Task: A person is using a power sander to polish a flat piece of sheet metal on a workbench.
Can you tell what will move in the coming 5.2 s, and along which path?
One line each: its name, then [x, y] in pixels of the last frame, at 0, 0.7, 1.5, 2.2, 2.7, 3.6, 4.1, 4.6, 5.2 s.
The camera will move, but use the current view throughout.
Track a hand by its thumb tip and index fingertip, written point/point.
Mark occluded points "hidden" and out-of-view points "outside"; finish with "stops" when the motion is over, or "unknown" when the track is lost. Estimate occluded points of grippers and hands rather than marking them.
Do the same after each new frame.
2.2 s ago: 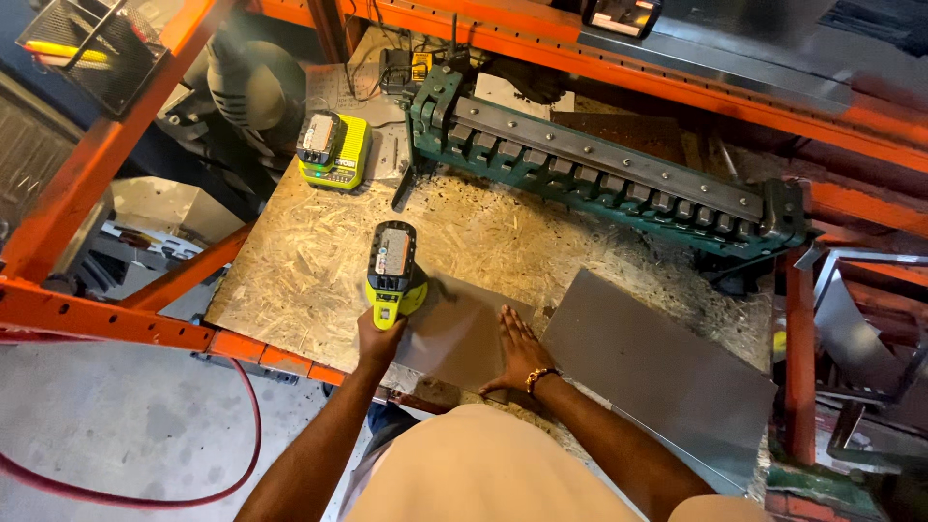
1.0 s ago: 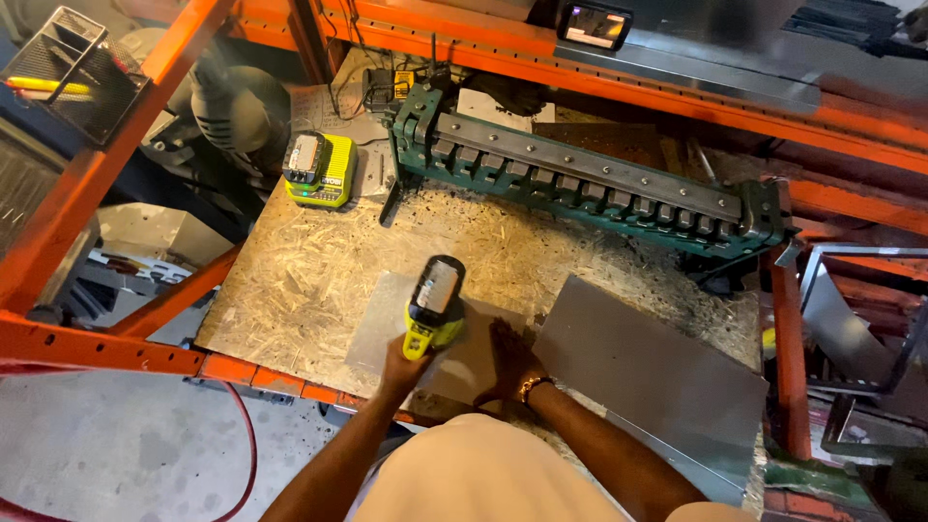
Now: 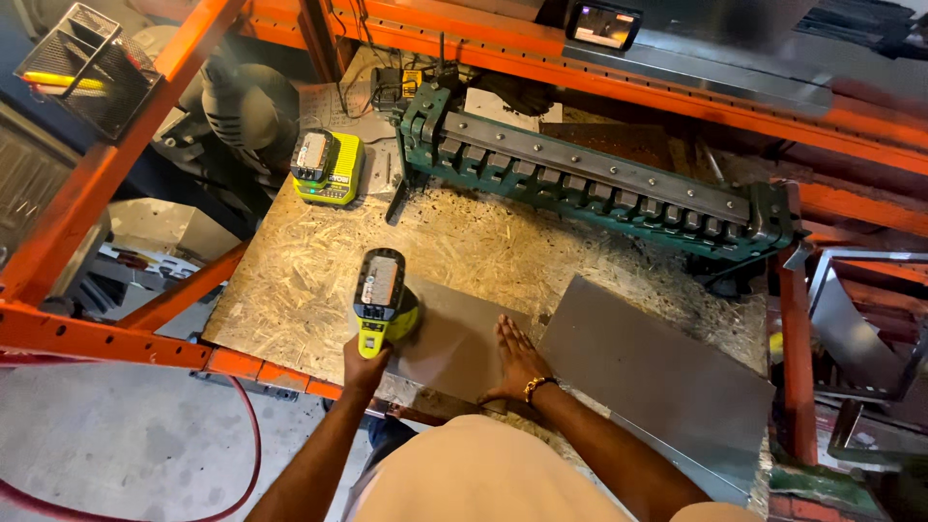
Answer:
yellow-green cordless power sander: [381, 303] [369, 276] [377, 317] [373, 309] [370, 322] [425, 341] [427, 348] [417, 339] [430, 336]
left hand: [399, 347]/[388, 345] [384, 315]/[372, 317] [388, 362]/[378, 362] [386, 354]/[377, 354] [385, 366]/[374, 366] [428, 394]/[423, 389] [424, 400]/[419, 395] [420, 389]/[416, 389] [428, 389]/[424, 385]
right hand: [482, 404]/[496, 326] [480, 407]/[496, 326] [483, 404]/[496, 325] [482, 404]/[498, 325] [482, 402]/[499, 323] [492, 386]/[497, 321] [497, 380]/[497, 320] [483, 398]/[500, 321] [478, 399]/[501, 318]

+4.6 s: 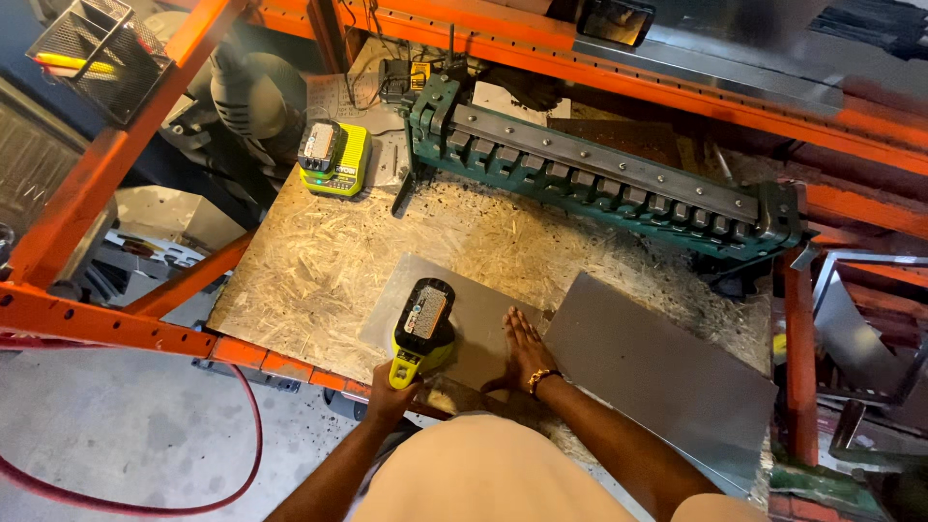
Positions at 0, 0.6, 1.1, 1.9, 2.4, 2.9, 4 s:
yellow-green cordless power sander: [422, 332] [434, 329] [434, 329] [433, 316] [431, 311] [437, 299] [421, 299]
left hand: [424, 381]/[420, 381] [432, 382]/[428, 378] [432, 380]/[426, 380] [432, 362]/[427, 362] [433, 355]/[428, 352] [438, 344]/[434, 340] [429, 342]/[424, 330]

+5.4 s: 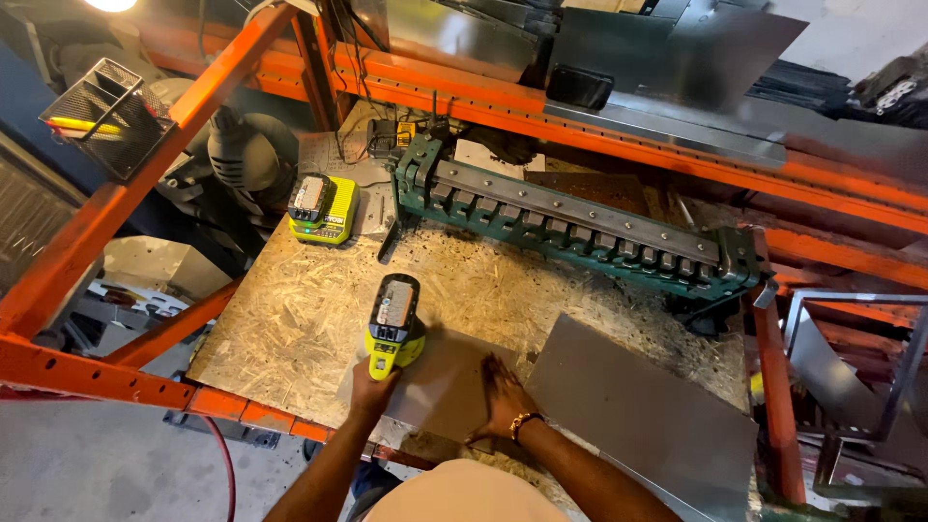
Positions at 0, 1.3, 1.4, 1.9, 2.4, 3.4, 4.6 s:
yellow-green cordless power sander: [393, 326] [383, 331] [384, 331] [378, 344] [369, 347] [415, 392] [457, 333]
left hand: [403, 368]/[395, 363] [392, 375]/[386, 370] [391, 376]/[386, 370] [387, 387]/[379, 386] [382, 393]/[371, 394] [406, 442]/[405, 433] [439, 379]/[440, 370]
right hand: [466, 446]/[484, 358] [463, 443]/[484, 357] [463, 442]/[484, 356] [466, 440]/[482, 359] [468, 439]/[482, 359] [457, 444]/[488, 364] [465, 421]/[480, 371]

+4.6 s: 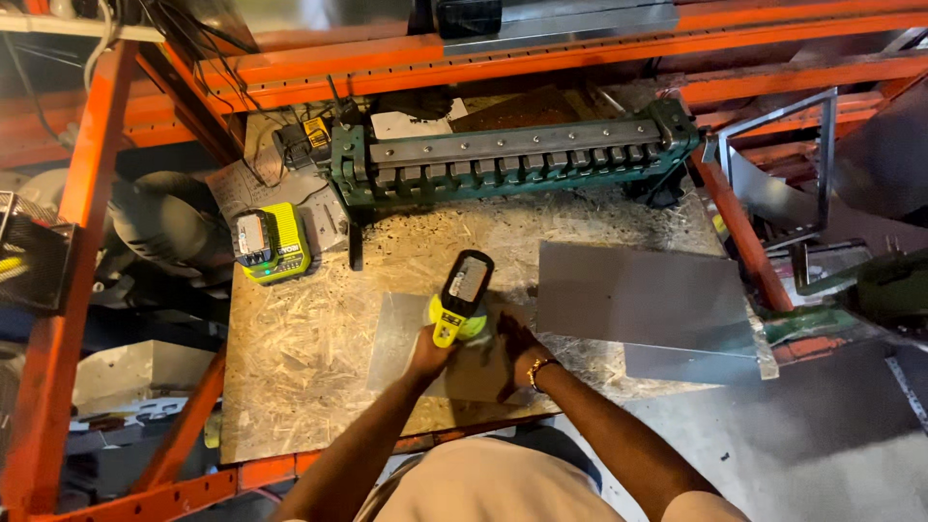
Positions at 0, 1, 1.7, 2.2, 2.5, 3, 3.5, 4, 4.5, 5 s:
yellow-green cordless power sander: [460, 299] [410, 302] [412, 292] [395, 306] [391, 320] [367, 335] [394, 348] [434, 354] [453, 333] [452, 300]
left hand: [463, 346]/[460, 338] [432, 341]/[425, 342] [421, 340]/[416, 339] [406, 352]/[400, 349] [397, 368]/[391, 365] [384, 383]/[374, 383] [408, 400]/[402, 397] [441, 415]/[438, 402] [457, 384]/[455, 377] [459, 345]/[455, 340]
right hand: [502, 371]/[496, 322] [514, 408]/[521, 350] [500, 403]/[501, 330] [498, 399]/[509, 341] [502, 396]/[506, 332] [501, 383]/[495, 312] [501, 373]/[489, 308] [502, 379]/[494, 308] [497, 382]/[493, 309] [498, 387]/[491, 309]

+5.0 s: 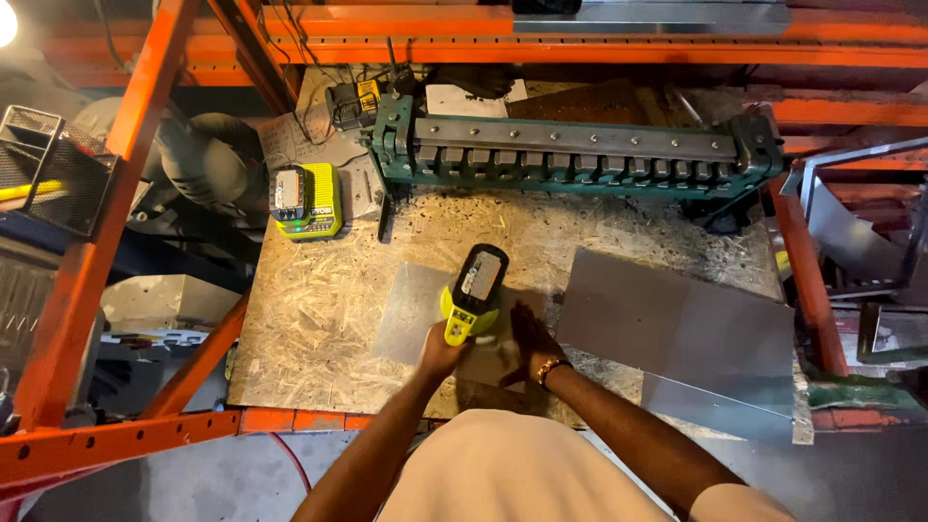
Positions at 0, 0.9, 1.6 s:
yellow-green cordless power sander: [474, 294] [457, 273] [462, 306]
left hand: [472, 341]/[469, 335] [462, 319]/[457, 313] [462, 355]/[458, 349]

